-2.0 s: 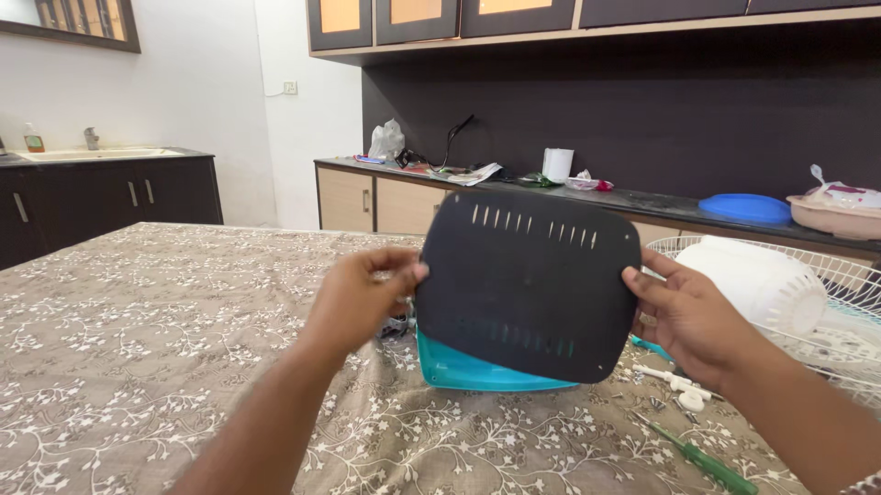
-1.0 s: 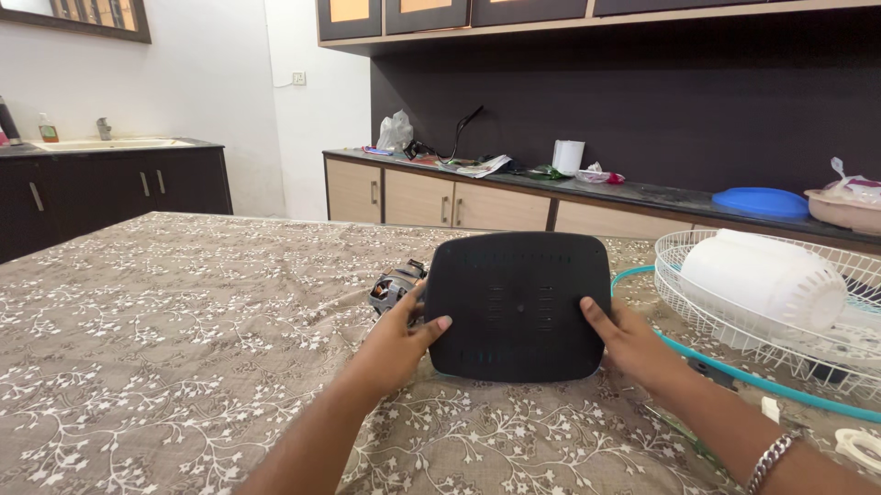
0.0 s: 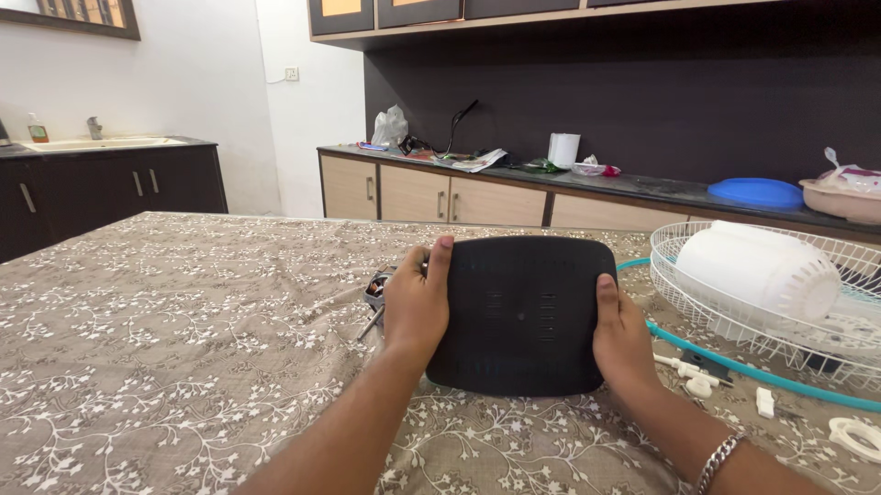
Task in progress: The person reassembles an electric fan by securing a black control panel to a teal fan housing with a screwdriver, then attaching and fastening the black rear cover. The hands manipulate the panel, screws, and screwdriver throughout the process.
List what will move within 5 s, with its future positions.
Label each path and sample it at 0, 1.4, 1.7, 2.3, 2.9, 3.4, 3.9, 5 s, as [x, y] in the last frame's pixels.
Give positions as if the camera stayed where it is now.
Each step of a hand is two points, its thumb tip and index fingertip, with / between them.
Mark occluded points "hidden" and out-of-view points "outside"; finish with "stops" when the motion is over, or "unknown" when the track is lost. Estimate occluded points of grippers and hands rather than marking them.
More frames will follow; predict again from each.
teal fan housing with motor: [380, 289] hidden hidden hidden hidden [399, 288] stops
left hand: [446, 241]/[439, 267] [453, 256]/[430, 238] [467, 258]/[460, 250] [559, 260]/[525, 233] [596, 283]/[565, 246] [598, 283]/[568, 243] [594, 283]/[564, 242] [590, 280]/[603, 235]
right hand: [606, 278]/[585, 298] [597, 290]/[606, 280] [593, 289]/[589, 286] [637, 342]/[633, 339] [623, 391]/[629, 390] [628, 345]/[629, 354] [629, 261]/[613, 260] [619, 265]/[614, 278]

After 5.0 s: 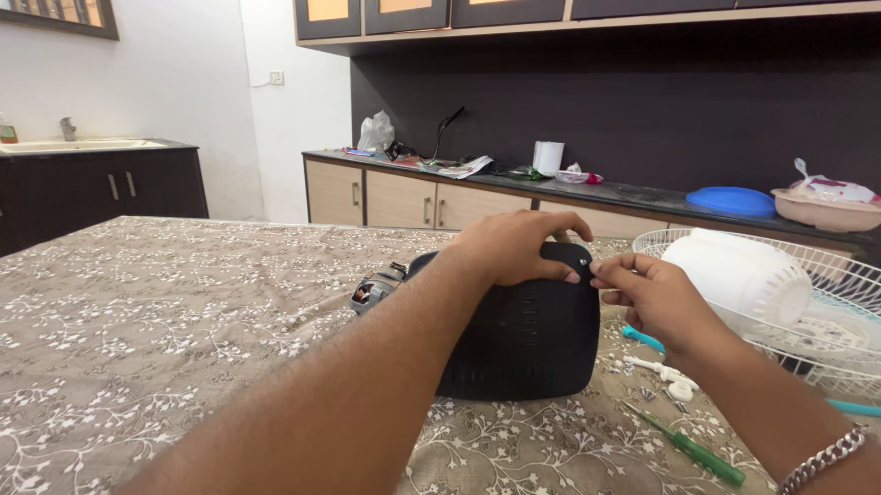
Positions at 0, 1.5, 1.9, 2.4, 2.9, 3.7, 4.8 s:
green screwdriver: [688, 447] [678, 255] [655, 266] [632, 271] [633, 275] [637, 267] [626, 265]
left hand: [572, 282]/[585, 236] [583, 271]/[584, 252] [579, 277]/[592, 251] [585, 274]/[587, 252] stops
right hand: [601, 266]/[596, 279] [674, 250]/[667, 255] [647, 273]/[648, 255] [625, 282]/[622, 263] [624, 286]/[620, 269] [631, 281]/[642, 248] [631, 285]/[630, 246]

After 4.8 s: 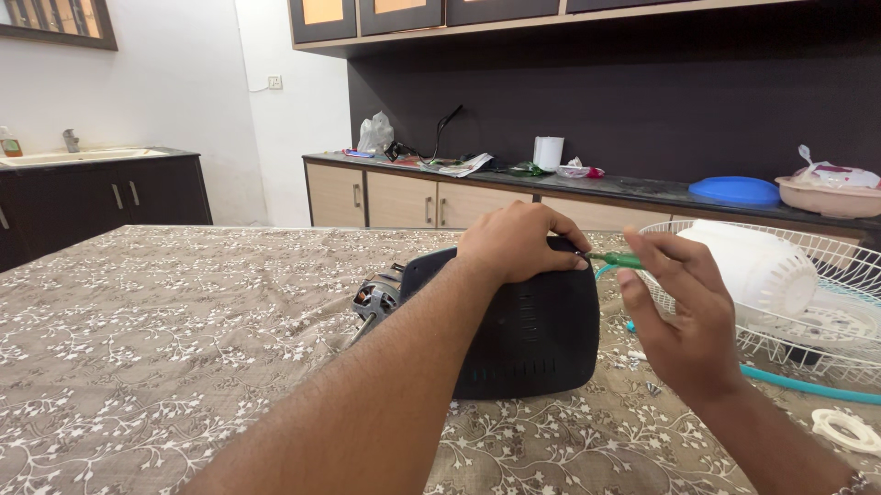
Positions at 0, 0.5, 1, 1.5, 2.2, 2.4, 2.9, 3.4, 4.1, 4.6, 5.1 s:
green screwdriver: [619, 260] [622, 254] [621, 254] [610, 252] [624, 255] [620, 255] [619, 253] [613, 253] [603, 252] [604, 251] [613, 243]
right hand: [626, 279]/[624, 240] [633, 273]/[639, 230] [638, 270]/[633, 232] [623, 261]/[621, 229] [630, 263]/[633, 220] [637, 266]/[632, 223] [630, 268]/[628, 222] [625, 267]/[621, 230] [624, 264]/[611, 240] [618, 261]/[607, 231] [608, 252]/[612, 217]

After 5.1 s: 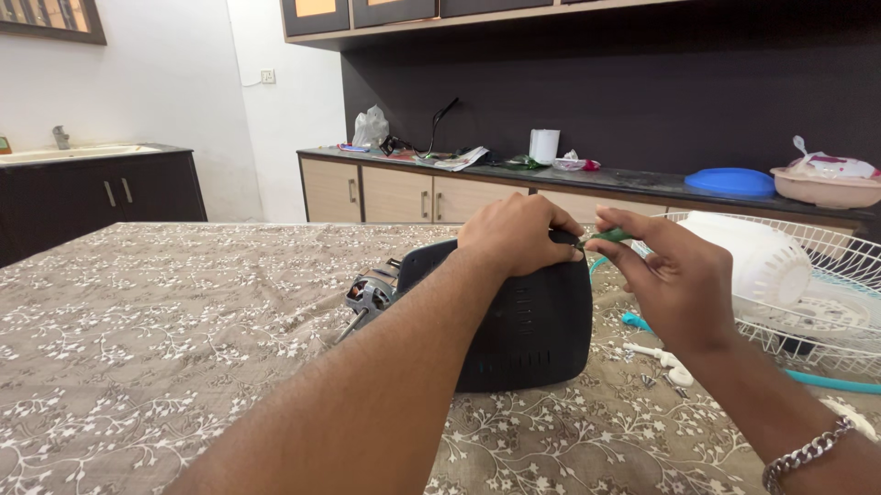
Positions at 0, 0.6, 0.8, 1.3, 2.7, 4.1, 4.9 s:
black fan base cover: [507, 316] [506, 315] [505, 317] [505, 316] [483, 319] stops
green screwdriver: [608, 235] [662, 269] [637, 318] [614, 336] [486, 262] [474, 259] [464, 261]
small silver screw: hidden hidden hidden hidden [437, 262] [415, 258] [415, 258]
left hand: [578, 262]/[576, 233] [574, 261]/[576, 231] [574, 261]/[577, 232] [573, 263]/[578, 232] [416, 293]/[400, 258] [425, 275]/[401, 255] [422, 266]/[410, 249]
right hand: [604, 244]/[608, 209] [636, 279]/[634, 287] [612, 343]/[619, 338] [610, 357]/[609, 354] [447, 265]/[442, 264] [484, 211]/[473, 244] [456, 271]/[451, 254]

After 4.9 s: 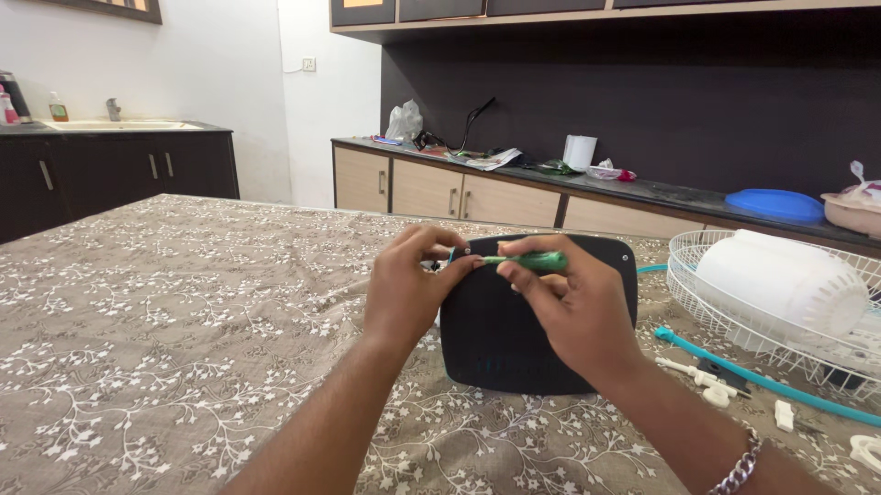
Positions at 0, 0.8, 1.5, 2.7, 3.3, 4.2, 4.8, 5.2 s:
black fan base cover: [531, 319] [527, 320] [527, 325] [512, 335] stops
green screwdriver: [523, 260] [514, 262] [511, 251] [478, 251] [481, 261] [473, 259] [467, 257] hidden
right hand: [514, 269]/[510, 251] [513, 270]/[504, 254] [505, 263]/[509, 240] [480, 269]/[466, 226] [469, 285]/[440, 261] [473, 285]/[451, 258] [473, 293]/[456, 266] [469, 287]/[452, 254]

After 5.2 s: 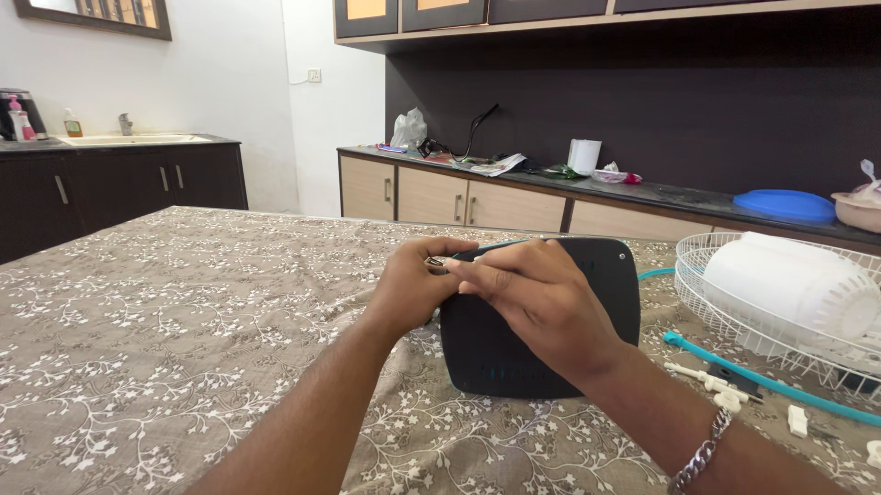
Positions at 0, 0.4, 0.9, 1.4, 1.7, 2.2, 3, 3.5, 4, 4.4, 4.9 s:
black fan base cover: [515, 344] [515, 344] [515, 345] [522, 335] [518, 335] [517, 340] [543, 321] stops
green screwdriver: hidden hidden hidden [471, 260] hidden hidden hidden [709, 365] [684, 371] [676, 368] [695, 343]
left hand: [469, 274]/[476, 251] [469, 273]/[474, 251] [471, 269]/[478, 247] [469, 270]/[472, 251] [466, 267]/[472, 247] [468, 273]/[473, 249] [395, 381]/[386, 348] unknown
right hand: [470, 293]/[452, 261] [475, 294]/[458, 269] [477, 287]/[456, 254] [487, 276]/[466, 244] [483, 283]/[461, 262] [476, 284]/[459, 255] [643, 271]/[634, 267] [674, 377]/[681, 375] [662, 387]/[670, 385] [668, 377]/[673, 380] [660, 344]/[660, 351]

